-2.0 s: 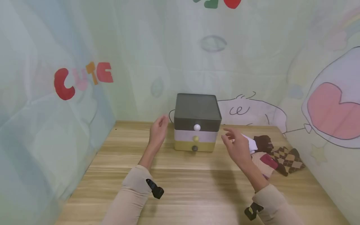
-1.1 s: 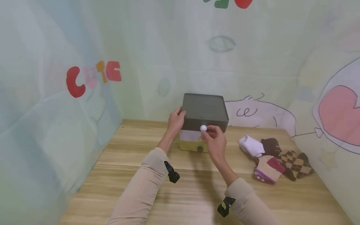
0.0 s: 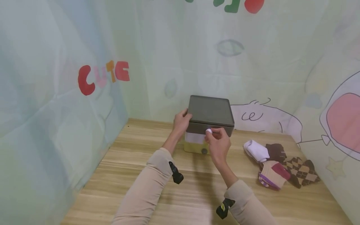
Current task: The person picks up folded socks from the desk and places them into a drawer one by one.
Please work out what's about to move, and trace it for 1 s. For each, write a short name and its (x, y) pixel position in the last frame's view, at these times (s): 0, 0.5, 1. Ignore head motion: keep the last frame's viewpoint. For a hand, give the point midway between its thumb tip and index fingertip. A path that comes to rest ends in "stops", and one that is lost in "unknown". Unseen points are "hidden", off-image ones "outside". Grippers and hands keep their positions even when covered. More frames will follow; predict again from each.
right hand: (202, 130) (202, 135) (203, 140)

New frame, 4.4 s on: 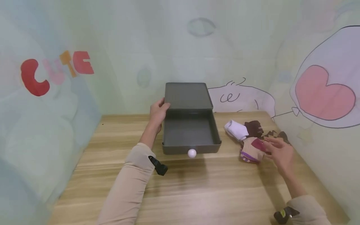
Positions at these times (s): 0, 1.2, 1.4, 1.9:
beige socks with purple and maroon trim: (253, 150) (250, 153) (250, 153) (245, 139)
right hand: (256, 141) (247, 147) (249, 147) (247, 131)

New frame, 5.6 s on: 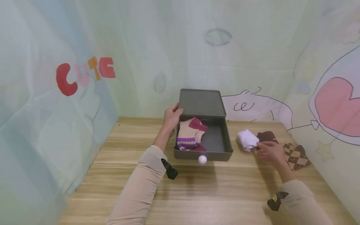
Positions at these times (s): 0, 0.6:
right hand: (251, 143) (242, 139)

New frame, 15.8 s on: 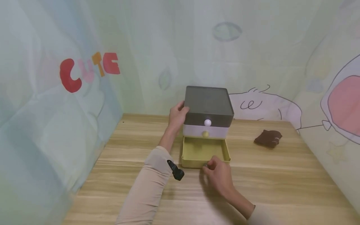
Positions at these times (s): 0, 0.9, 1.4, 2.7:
dark brown folded socks: (268, 139) (268, 139) (267, 138) (206, 155)
right hand: (198, 166) (243, 144) (265, 137) (210, 149)

